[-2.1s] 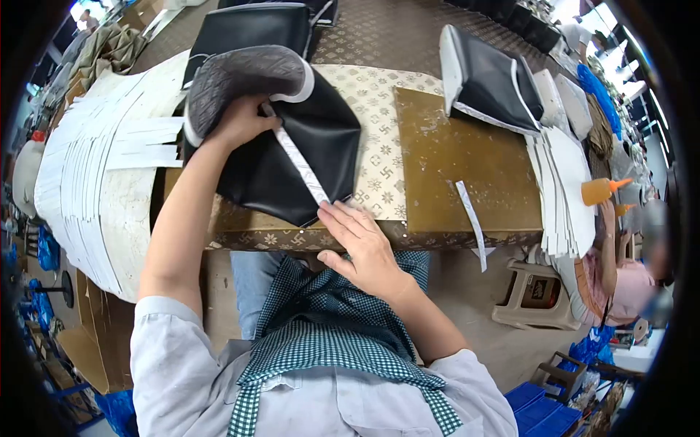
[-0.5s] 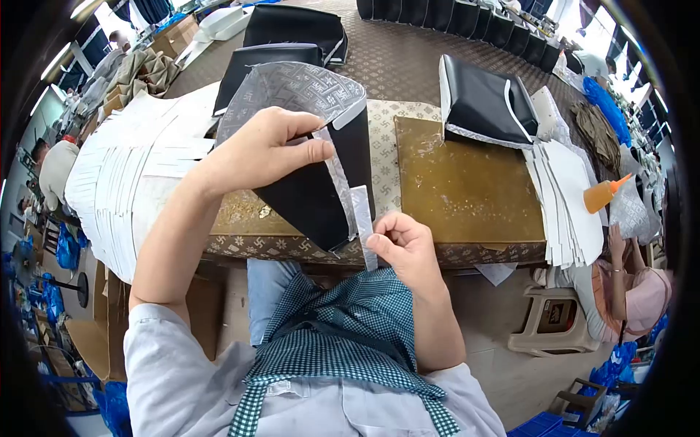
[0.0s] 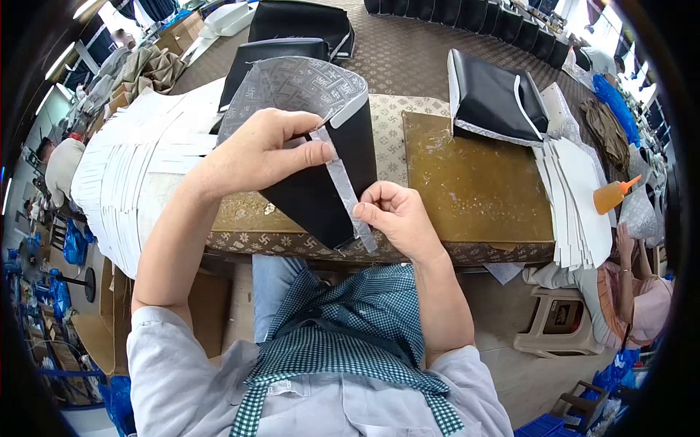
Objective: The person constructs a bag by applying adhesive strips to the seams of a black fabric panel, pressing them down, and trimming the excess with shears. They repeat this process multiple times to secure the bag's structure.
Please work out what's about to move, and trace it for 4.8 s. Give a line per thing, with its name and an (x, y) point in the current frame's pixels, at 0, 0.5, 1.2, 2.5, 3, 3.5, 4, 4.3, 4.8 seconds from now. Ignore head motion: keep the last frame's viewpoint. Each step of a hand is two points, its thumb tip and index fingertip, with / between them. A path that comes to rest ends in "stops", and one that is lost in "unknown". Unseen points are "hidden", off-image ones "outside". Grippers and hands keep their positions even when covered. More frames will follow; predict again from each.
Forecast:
black bag with grey patterned lining: (310, 153) (313, 158) (316, 167) (309, 171) (313, 176) (547, 57) (507, 88) stops
black bag with grey patterned lining: (262, 55) (262, 55) (262, 55) (262, 55) (262, 55) (262, 55) (262, 55) (278, 60) (280, 53)
white adhesive strip: (351, 204) (347, 196) (328, 179) (330, 187) hidden hidden hidden hidden hidden
left hand: (336, 155)/(324, 150) (336, 163)/(319, 149) (309, 139)/(299, 126) (303, 143)/(298, 122) (400, 253)/(390, 220) (354, 215)/(359, 164) (281, 91)/(284, 97) (273, 91)/(272, 97) (243, 23)/(249, 14)
right hand: (354, 208)/(359, 210) (363, 221)/(365, 221) (363, 230)/(369, 218) (353, 245)/(378, 196) (345, 270)/(370, 232) (564, 111)/(578, 96) (429, 151)/(426, 142) (443, 150)/(440, 145) (436, 153)/(443, 137)

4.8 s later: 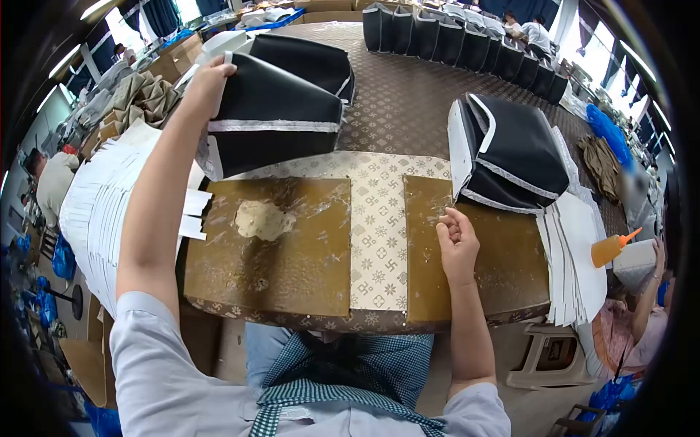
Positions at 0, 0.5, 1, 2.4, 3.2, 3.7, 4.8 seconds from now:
black bag with grey patterned lining: (273, 115) (310, 216) (311, 200) stops
white adhesive strip: hidden hidden hidden (115, 204) (107, 187) (136, 191) (287, 345)
left hand: (234, 69)/(241, 57) (350, 189)/(350, 148) (187, 245)/(190, 229) (96, 201)/(96, 196) (82, 169)/(82, 162) (129, 171)/(129, 163) (272, 329)/(286, 319)
right hand: (438, 228)/(446, 210) (341, 290)/(371, 248) (341, 331)/(338, 321) (195, 222)/(191, 221) (209, 202)/(207, 200) (172, 272)/(164, 248) (299, 349)/(307, 347)

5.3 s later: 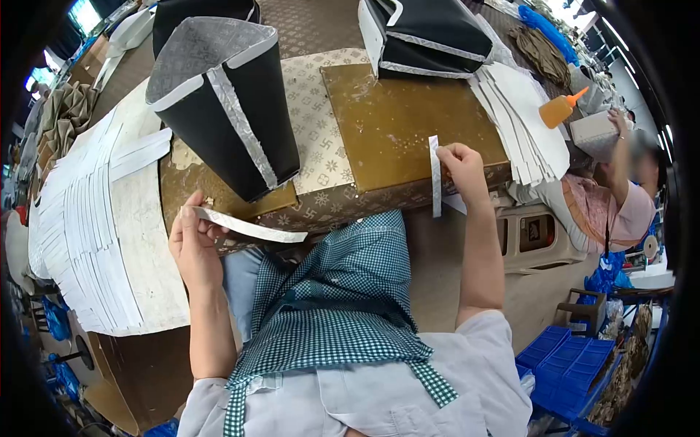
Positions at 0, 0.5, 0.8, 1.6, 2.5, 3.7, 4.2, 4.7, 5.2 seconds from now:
black bag with grey patterned lining: (227, 107) (227, 107) (227, 107) (229, 106) (239, 111) (255, 127) (250, 131) (224, 127) (194, 119)
white adhesive strip: (249, 228) (246, 226) (268, 230) (257, 157) (254, 137) (250, 139) (245, 125) (254, 146) (238, 147)
left hand: (185, 210)/(200, 195) (201, 206)/(224, 193) (257, 217)/(267, 194) (206, 81)/(207, 51) (236, 96)/(218, 82) (239, 102)/(228, 92) (242, 111)/(233, 93) (226, 112)/(211, 106) (226, 118)/(213, 119)
right hand: (440, 149)/(439, 159) (438, 143)/(447, 130) (289, 238)/(291, 228) (259, 154)/(265, 158) (275, 179)/(279, 185) (272, 183)/(263, 164) (251, 170)/(247, 144) (307, 224)/(304, 204) (418, 242)/(417, 243)

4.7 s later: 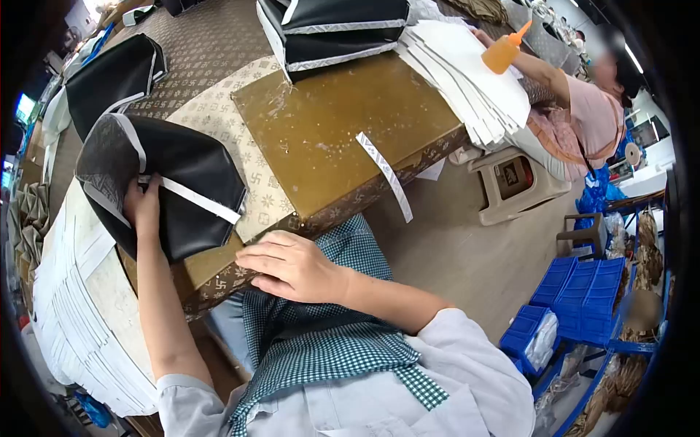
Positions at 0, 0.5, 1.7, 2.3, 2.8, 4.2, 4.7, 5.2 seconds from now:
black bag with grey patterned lining: (164, 184) (147, 188) (150, 220) (186, 194) (199, 184) (149, 222) (150, 222) (215, 214)
white adhesive strip: (195, 198) (180, 204) (187, 239) (224, 198) (233, 191) (221, 270) (224, 274) (245, 232)
black-handled shears: hidden hidden hidden (408, 278) (347, 283) (305, 234) (306, 240) (449, 220)
left hand: (155, 176)/(141, 173) (156, 184)/(147, 187) (157, 194)/(151, 195) (168, 182)/(163, 180) (277, 251)/(269, 181) (197, 310)/(214, 263) (199, 320)/(217, 265) (282, 279)/(289, 237)
right hand: (256, 279)/(245, 262) (389, 235)/(389, 235) (363, 211)/(365, 206) (396, 281)/(401, 272) (334, 306)/(334, 283) (317, 261)/(321, 208) (310, 258)/(331, 225) (428, 227)/(436, 220)

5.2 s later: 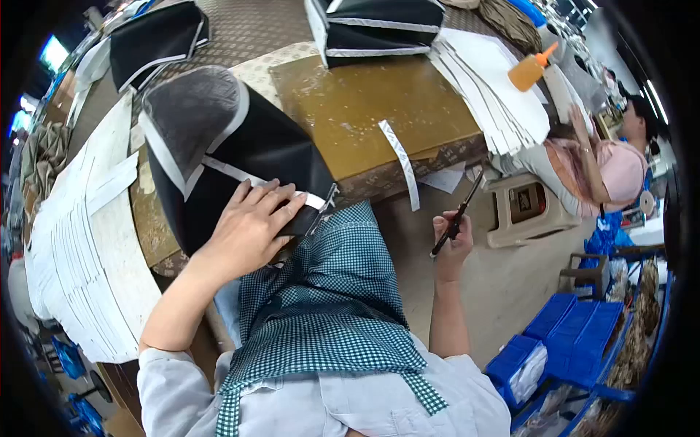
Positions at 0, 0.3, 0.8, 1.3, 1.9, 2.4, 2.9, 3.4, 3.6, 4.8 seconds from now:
black bag with grey patterned lining: (235, 164) (235, 140) (269, 127) (250, 124) (213, 148) (227, 141) (183, 103) (204, 130) (203, 122) (187, 134)
white adhesive strip: (260, 182) (255, 153) (286, 147) (275, 138) (234, 160) (244, 163) hidden hidden hidden hidden
white adhesive strip: (404, 163) (404, 163) (404, 163) (404, 163) (404, 163) (404, 163) (403, 162) (395, 166) (363, 174) (224, 175)
black-handled shears: (457, 216) (417, 247) hidden hidden hidden hidden hidden hidden hidden hidden
left hand: (285, 236)/(301, 195) (280, 201)/(286, 155) (308, 194)/(279, 151) (285, 172)/(260, 130) (203, 160)/(171, 142) (197, 96)/(188, 104) (106, 3)/outside (171, 71)/(177, 50) (184, 113)/(192, 112) (201, 164)/(197, 124)
right hand: (436, 220)/(444, 215) (415, 260)/(423, 255) (378, 203)/(379, 201) (389, 202)/(389, 202) (286, 220)/(282, 178) (363, 212)/(364, 199) (410, 160)/(412, 168) (400, 166)/(399, 171) (367, 192)/(368, 194) (244, 215)/(253, 216)

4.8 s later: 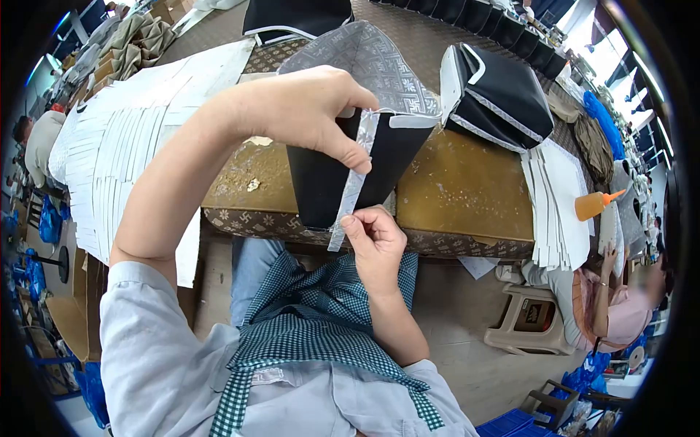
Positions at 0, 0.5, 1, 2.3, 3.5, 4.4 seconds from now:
black bag with grey patterned lining: (355, 131) (359, 133) (362, 137) (336, 150) (506, 66) (500, 81)
white adhesive strip: (354, 180) (354, 184) (348, 168) (340, 168) hidden hidden
left hand: (361, 166)/(362, 127) (361, 149)/(356, 126) (357, 123)/(352, 104) (342, 133)/(344, 116) (331, 134)/(339, 108) (278, 38)/(282, 32)
right hand: (344, 219)/(349, 224) (351, 211)/(352, 218) (342, 217)/(352, 226) (314, 262)/(329, 215) (541, 101)/(539, 102) (418, 141)/(416, 137)

